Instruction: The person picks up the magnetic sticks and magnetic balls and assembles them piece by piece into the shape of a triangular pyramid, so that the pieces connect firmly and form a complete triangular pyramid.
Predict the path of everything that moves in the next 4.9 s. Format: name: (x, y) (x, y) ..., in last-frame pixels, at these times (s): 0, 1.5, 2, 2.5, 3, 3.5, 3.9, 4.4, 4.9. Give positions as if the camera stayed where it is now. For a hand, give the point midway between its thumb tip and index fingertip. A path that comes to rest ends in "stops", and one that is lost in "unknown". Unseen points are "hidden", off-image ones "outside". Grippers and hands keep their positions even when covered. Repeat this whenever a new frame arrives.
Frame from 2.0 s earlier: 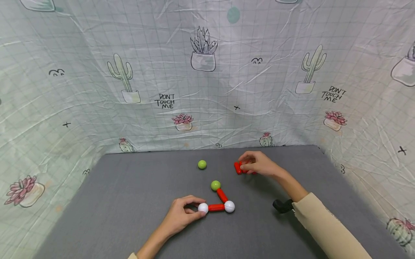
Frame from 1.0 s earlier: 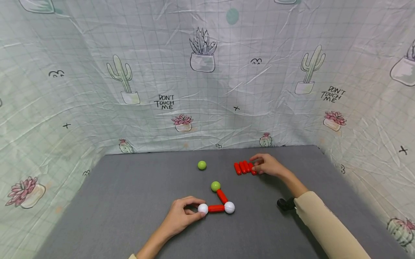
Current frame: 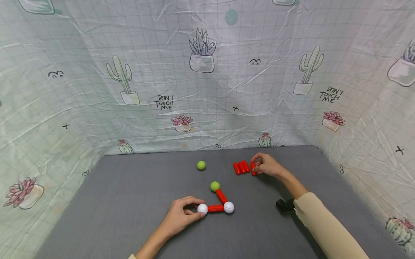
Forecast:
red magnetic stick: (254, 168) (243, 168) (232, 170) (221, 179) (211, 190) (208, 195) stops
right hand: (251, 167) (241, 166) (230, 168) (219, 176) (210, 186) (207, 192) (207, 192) (215, 187) (224, 193)

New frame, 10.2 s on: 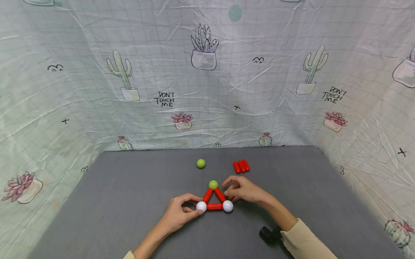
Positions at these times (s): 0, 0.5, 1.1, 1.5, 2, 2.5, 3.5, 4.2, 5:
red magnetic stick: (246, 165) (246, 165) (246, 165) (246, 165) (246, 166) (248, 166) (250, 168) (245, 176) (235, 186)
right hand: (224, 191) (237, 173) (250, 161) (245, 161) (245, 163) (246, 165) (247, 166) (243, 175) (233, 186)

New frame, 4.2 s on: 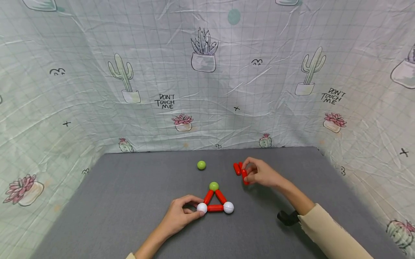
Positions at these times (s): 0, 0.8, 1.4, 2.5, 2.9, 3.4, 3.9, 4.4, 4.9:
red magnetic stick: (245, 177) (235, 187) (228, 195) stops
right hand: (243, 176) (234, 187) (225, 195) (224, 196) (229, 189) (237, 173) (241, 166) stops

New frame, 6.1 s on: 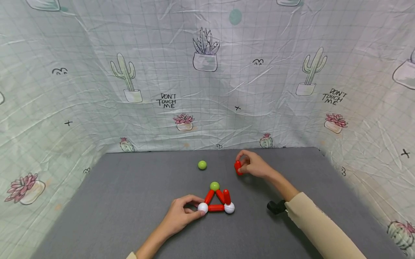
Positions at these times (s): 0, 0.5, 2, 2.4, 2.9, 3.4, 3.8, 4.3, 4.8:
red magnetic stick: (239, 168) (225, 171) (215, 179) stops
right hand: (237, 167) (223, 171) (213, 181) (213, 183) (215, 181) (226, 167) (239, 164) (236, 166) (237, 170)

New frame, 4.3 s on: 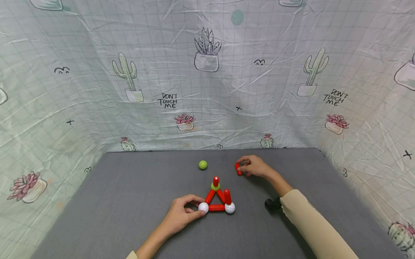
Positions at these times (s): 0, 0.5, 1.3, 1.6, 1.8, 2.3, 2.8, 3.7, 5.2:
red magnetic stick: (239, 169) (240, 170) (234, 168) (228, 169) (224, 172) (213, 185) (208, 196) stops
right hand: (237, 167) (237, 170) (232, 166) (226, 167) (222, 169) (211, 183) (208, 195) (210, 196) (206, 166)

